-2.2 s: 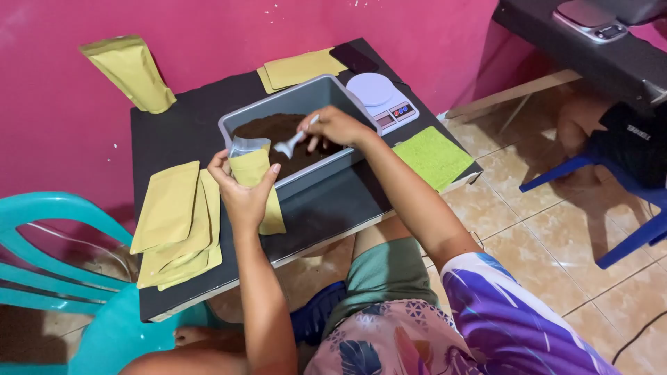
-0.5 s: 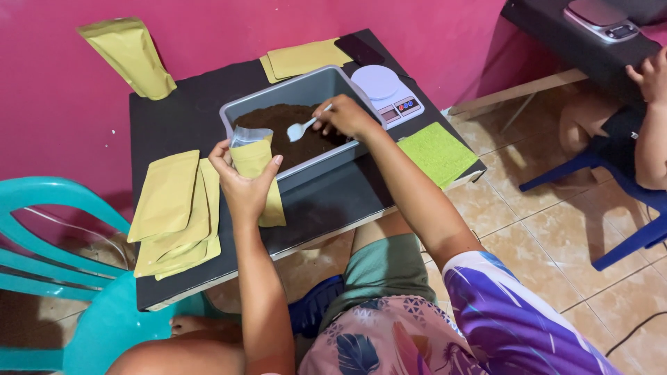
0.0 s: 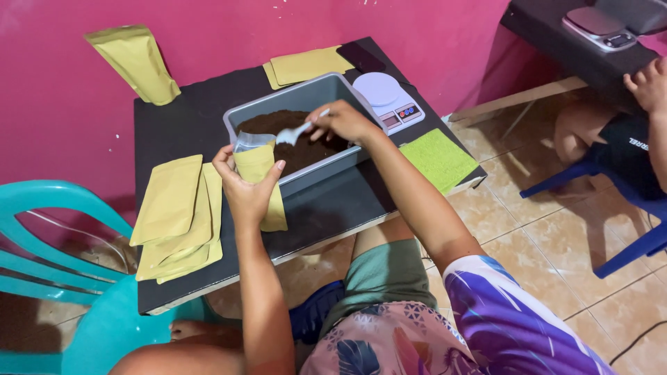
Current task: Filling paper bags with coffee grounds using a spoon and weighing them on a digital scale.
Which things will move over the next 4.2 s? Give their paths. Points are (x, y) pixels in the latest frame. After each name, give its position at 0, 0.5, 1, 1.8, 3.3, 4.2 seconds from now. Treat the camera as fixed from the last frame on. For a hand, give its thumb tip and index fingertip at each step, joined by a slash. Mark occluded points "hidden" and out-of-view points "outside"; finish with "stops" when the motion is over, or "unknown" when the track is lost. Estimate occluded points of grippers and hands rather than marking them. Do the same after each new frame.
left hand: (284, 163)/(233, 147) (284, 163)/(233, 146) (284, 161)/(232, 146) (285, 162)/(233, 146) (287, 161)/(236, 143) (283, 168)/(219, 139)
right hand: (314, 119)/(308, 122) (311, 130)/(307, 133) (324, 122)/(318, 124) (318, 114)/(313, 116) (307, 131)/(304, 135) (309, 131)/(304, 134)

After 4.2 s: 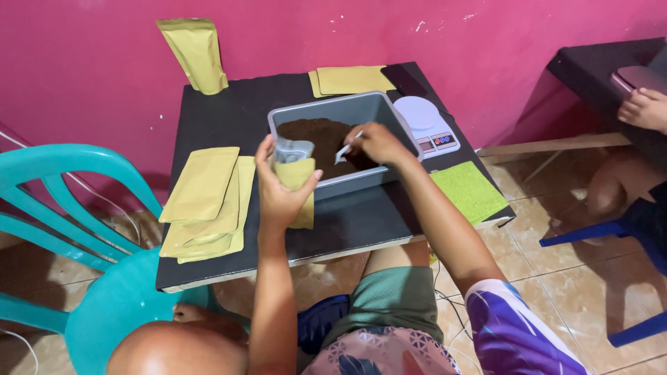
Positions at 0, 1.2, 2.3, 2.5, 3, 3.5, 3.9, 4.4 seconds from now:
white plastic spoon: (347, 148) (354, 118) (318, 144) (323, 138) (365, 135) (342, 149) (342, 143) (355, 119)
left hand: (326, 174)/(271, 137) (335, 180)/(298, 147) (329, 181)/(284, 155) stops
right hand: (351, 142)/(345, 145) (375, 102)/(369, 106) (321, 148)/(309, 148) (339, 125)/(331, 126) (370, 127)/(369, 129) (347, 142)/(341, 145) (346, 132)/(342, 134) (372, 101)/(368, 103)

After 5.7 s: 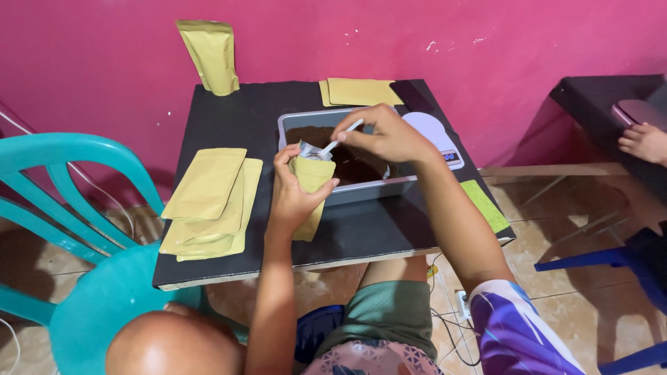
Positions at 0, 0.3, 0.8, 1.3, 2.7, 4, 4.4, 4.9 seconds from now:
white plastic spoon: (336, 143) (358, 118) (367, 125) (339, 127) (301, 115) stops
open yellow paper pouch: (312, 186) (311, 185) (299, 177) (292, 183) (338, 183) (345, 175) (343, 178) (356, 165)
left hand: (338, 183)/(297, 154) (336, 183)/(296, 155) (321, 165)/(276, 158) (321, 185)/(259, 175) (335, 232)/(307, 179) (317, 213)/(314, 197) (316, 211)/(313, 191) (314, 207)/(307, 192)
right hand: (341, 140)/(333, 136) (382, 101)/(376, 100) (374, 121)/(372, 120) (347, 124)/(342, 123) (353, 212)/(352, 197) (365, 212)/(363, 194) (363, 204)/(359, 199) (374, 190)/(372, 189)

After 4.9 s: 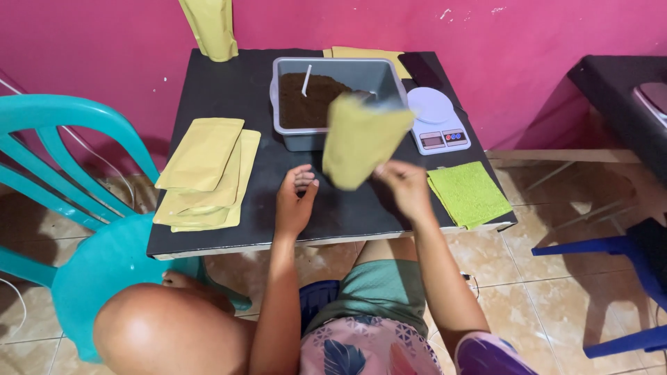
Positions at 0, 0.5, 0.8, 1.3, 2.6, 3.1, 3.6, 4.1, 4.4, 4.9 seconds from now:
open yellow paper pouch: (362, 141) (338, 183) (340, 177) (338, 179) (344, 160) (344, 160) (351, 137) (348, 150) (309, 168) (305, 168)
left hand: (317, 183)/(310, 167) (335, 214)/(329, 177) (334, 215)/(325, 178) (345, 213)/(331, 190) (320, 192)/(313, 171) (319, 192)/(320, 184) (316, 191)/(308, 169) (311, 185)/(299, 164) (342, 196)/(277, 152) (331, 199)/(278, 152)
right hand: (379, 168)/(377, 166) (371, 195)/(371, 166) (357, 192)/(361, 164) (343, 161)/(348, 161) (363, 184)/(362, 166) (359, 179)/(354, 178) (370, 156)/(363, 159) (363, 181)/(364, 156) (352, 195)/(338, 179) (318, 92)/(321, 65)

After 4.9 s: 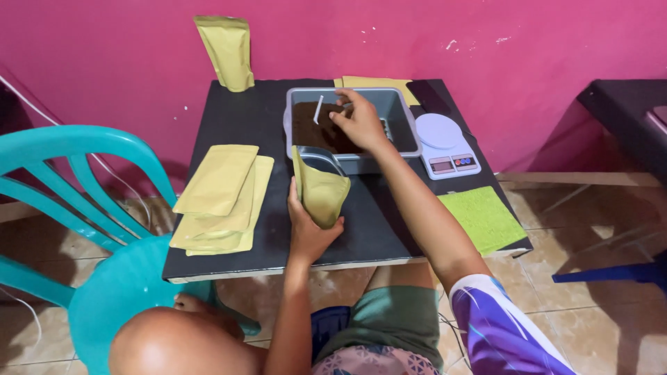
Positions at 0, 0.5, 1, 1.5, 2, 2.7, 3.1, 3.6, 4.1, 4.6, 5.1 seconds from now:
white plastic spoon: (318, 111) (318, 111) (331, 134) (358, 139) (375, 142) (377, 140) (366, 141) (371, 138) (361, 143) (372, 144) (361, 141)
gray plastic tub of coffee grounds: (351, 128) (359, 135) (364, 145) stops
left hand: (345, 221)/(294, 176) (354, 213)/(286, 173) (363, 189)/(292, 136) (342, 202)/(288, 161) (341, 197)/(291, 169) (340, 198)/(289, 173) (340, 198)/(288, 175) (338, 197)/(288, 174) (339, 199)/(290, 176) stops
right hand: (332, 119)/(335, 94) (344, 160)/(337, 108) (329, 125)/(326, 127) (363, 127)/(361, 137) (378, 122)/(379, 137) (377, 124)/(379, 135) (364, 131)/(359, 139) (375, 121)/(368, 132) (359, 132)/(355, 138) (377, 124)/(376, 136) (363, 129)/(358, 137)

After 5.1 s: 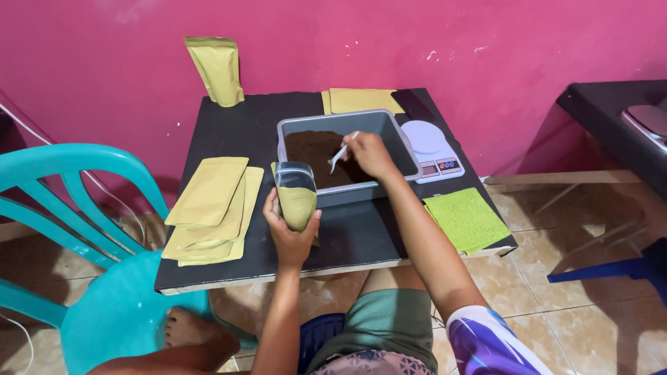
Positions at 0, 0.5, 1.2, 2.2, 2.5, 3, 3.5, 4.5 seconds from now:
white plastic spoon: (341, 152) (349, 149) (341, 156) (340, 151) (343, 157) (354, 147) (342, 153) (343, 141)
right hand: (346, 141)/(342, 148) (356, 139)/(356, 144) (343, 143)/(339, 151) (345, 138)/(341, 145) (346, 143)/(343, 152) (361, 133)/(362, 140) (349, 140)/(343, 146) (355, 131)/(348, 135)

